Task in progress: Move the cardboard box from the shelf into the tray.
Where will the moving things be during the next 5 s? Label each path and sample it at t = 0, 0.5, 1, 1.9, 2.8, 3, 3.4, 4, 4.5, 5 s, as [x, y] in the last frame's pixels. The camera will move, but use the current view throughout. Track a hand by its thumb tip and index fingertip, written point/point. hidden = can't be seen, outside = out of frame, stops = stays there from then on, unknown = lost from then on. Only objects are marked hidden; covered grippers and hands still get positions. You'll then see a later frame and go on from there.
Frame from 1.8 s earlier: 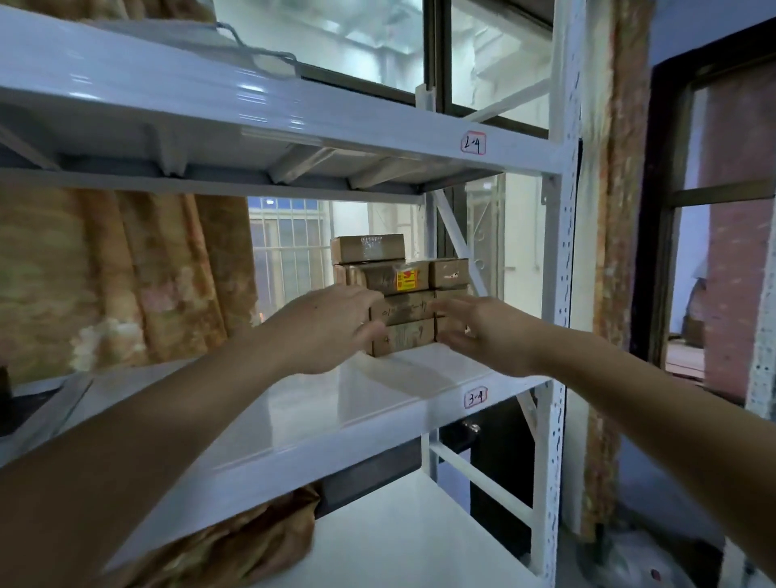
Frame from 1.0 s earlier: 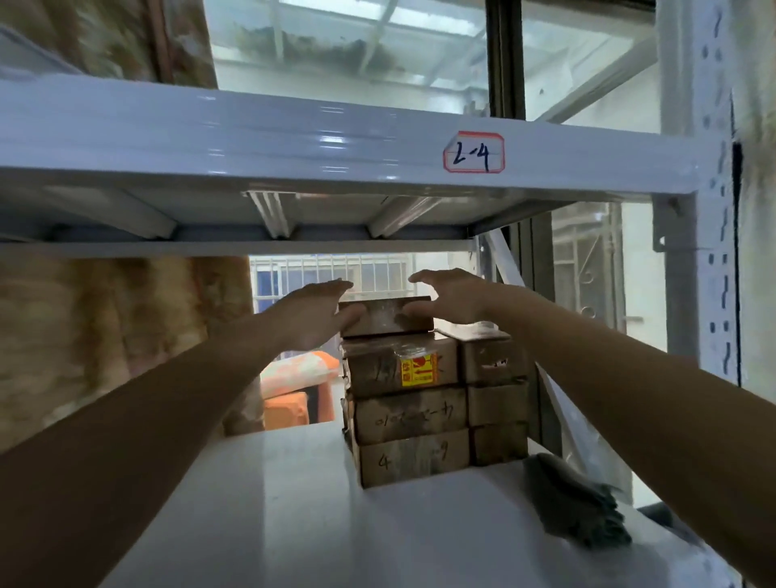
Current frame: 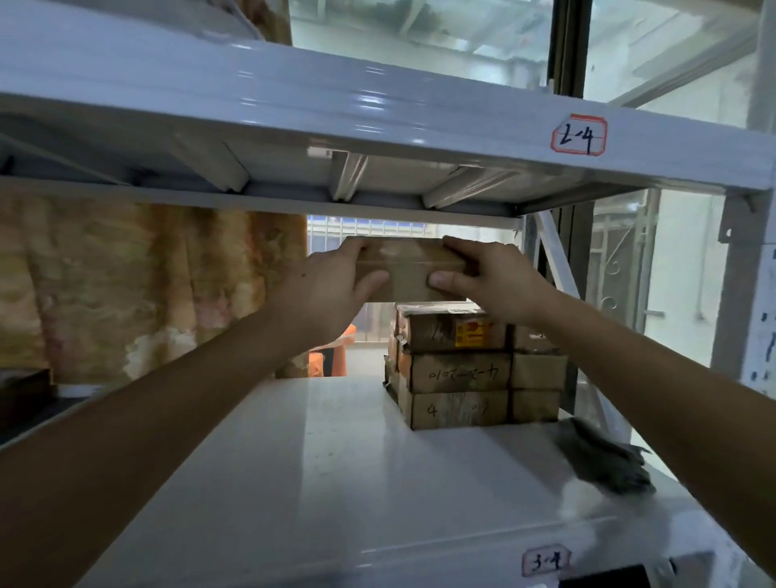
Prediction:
plain taped cardboard box: [409, 269] [279, 349] outside outside outside outside outside stops
left hand: [384, 265]/[373, 236] [212, 357]/[195, 290] outside outside outside outside outside outside/[269, 499] [385, 344]/[394, 326] [445, 322]/[432, 312]
right hand: [434, 275]/[441, 238] [281, 378]/[314, 306] outside outside outside outside outside outside/[329, 489] [480, 379]/[473, 363] [472, 332]/[473, 278]

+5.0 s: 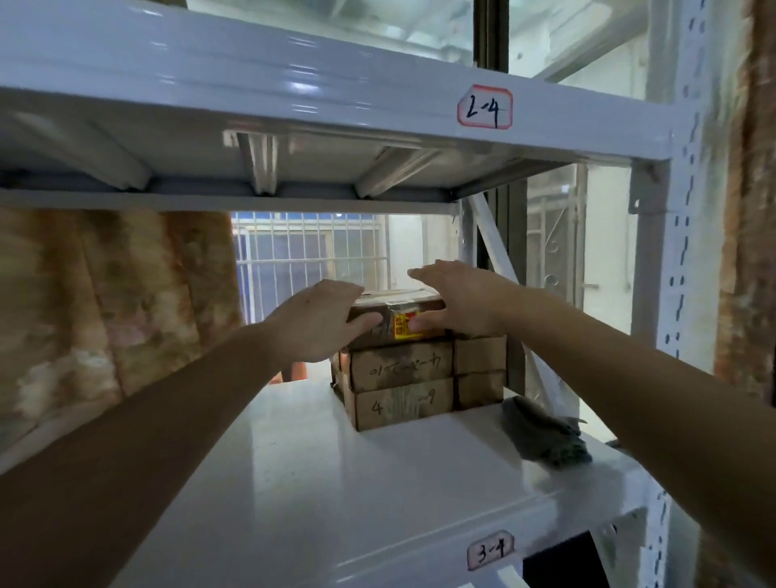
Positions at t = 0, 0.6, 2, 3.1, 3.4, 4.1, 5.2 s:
cardboard box with yellow side sticker: [396, 320] [388, 320] outside outside stops
left hand: [382, 314]/[370, 304] [374, 317]/[361, 296] outside outside outside outside [414, 302]/[414, 285]
right hand: [410, 322]/[409, 266] [407, 323]/[408, 284] outside outside outside outside [468, 319]/[472, 300]

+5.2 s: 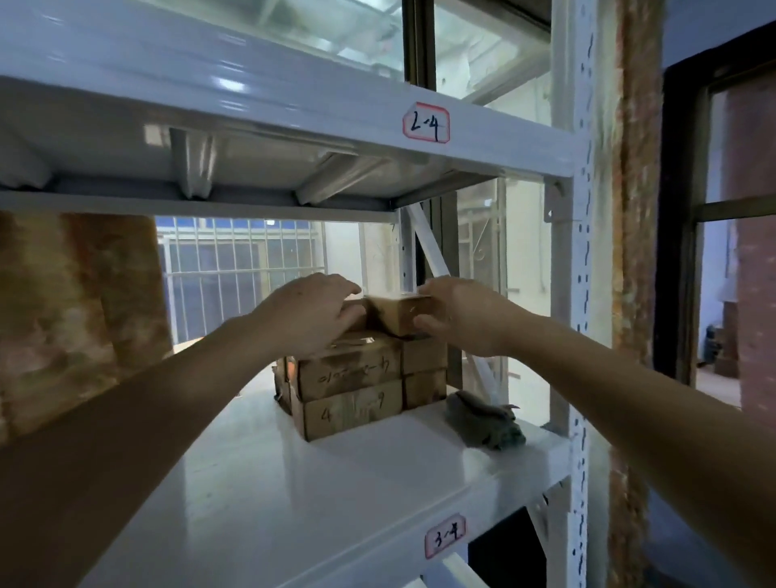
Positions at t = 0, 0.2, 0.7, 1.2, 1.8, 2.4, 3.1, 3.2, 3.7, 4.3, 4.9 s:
cardboard box with white and yellow top label: [352, 315] [352, 315] [314, 320] [313, 293] [257, 320] outside outside outside outside outside outside
left hand: [362, 305]/[360, 289] [339, 289]/[333, 273] [305, 311]/[295, 305] [290, 292]/[285, 270] [185, 327]/[186, 287] unknown
right hand: [414, 319]/[416, 301] [385, 292]/[385, 261] [339, 312]/[337, 288] [335, 284]/[336, 271] [282, 328]/[280, 280] unknown

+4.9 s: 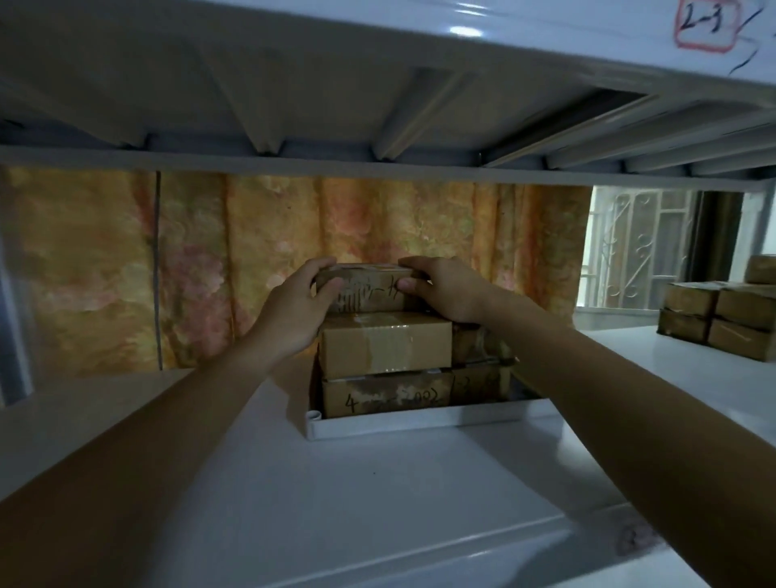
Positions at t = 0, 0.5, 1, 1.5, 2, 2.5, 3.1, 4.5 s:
cardboard box with white and yellow top label: [370, 289] [330, 276] stops
cardboard box marked 2004: outside outside outside outside outside outside outside [495, 347]
left hand: [344, 278]/[338, 258] [510, 302]/[496, 268] outside outside outside outside/[764, 245] outside [495, 355]/[416, 280]
right hand: [401, 279]/[403, 260] [593, 325]/[567, 281] outside outside outside outside outside [536, 358]/[522, 274]

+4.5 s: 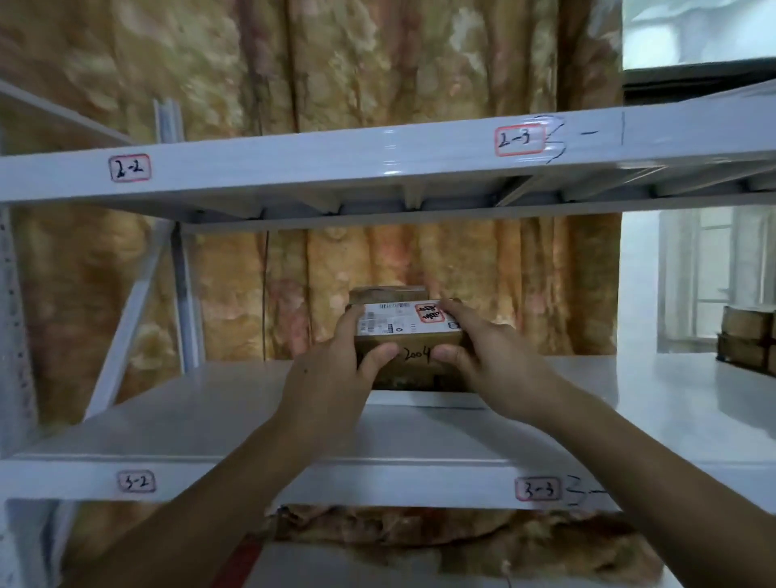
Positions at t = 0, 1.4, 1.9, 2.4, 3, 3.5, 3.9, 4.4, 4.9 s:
cardboard box marked 2004: [409, 336] [391, 312] [394, 314] [391, 308] stops
left hand: [392, 336]/[363, 296] [364, 310]/[356, 285] [362, 313]/[357, 285] [385, 310]/[377, 276] outside outside outside outside outside
right hand: [434, 344]/[439, 292] [409, 305]/[417, 285] [412, 309]/[417, 289] [472, 303]/[468, 265] outside outside outside outside outside

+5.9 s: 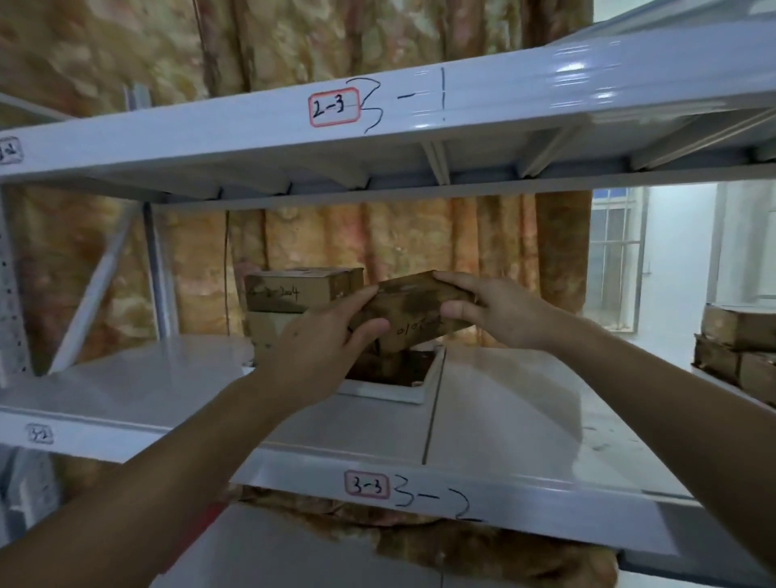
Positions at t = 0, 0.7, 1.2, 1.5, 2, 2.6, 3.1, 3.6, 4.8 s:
cardboard box marked 2010: [412, 312] [373, 296] stops
taped cardboard box with white label: [740, 326] [740, 326] [740, 326] [740, 326] [740, 326] [740, 326] [740, 326] [759, 332] [749, 291]
left hand: [383, 317]/[379, 281] [342, 302]/[338, 266] [333, 293]/[343, 272] [335, 293]/[348, 269] [569, 397]/[584, 360] outside outside [770, 317]/[728, 301] [761, 290]/[727, 239]
right hand: [440, 304]/[433, 270] [394, 275]/[395, 263] [361, 301]/[377, 275] [378, 306]/[388, 261] [647, 409]/[639, 360] outside outside outside outside

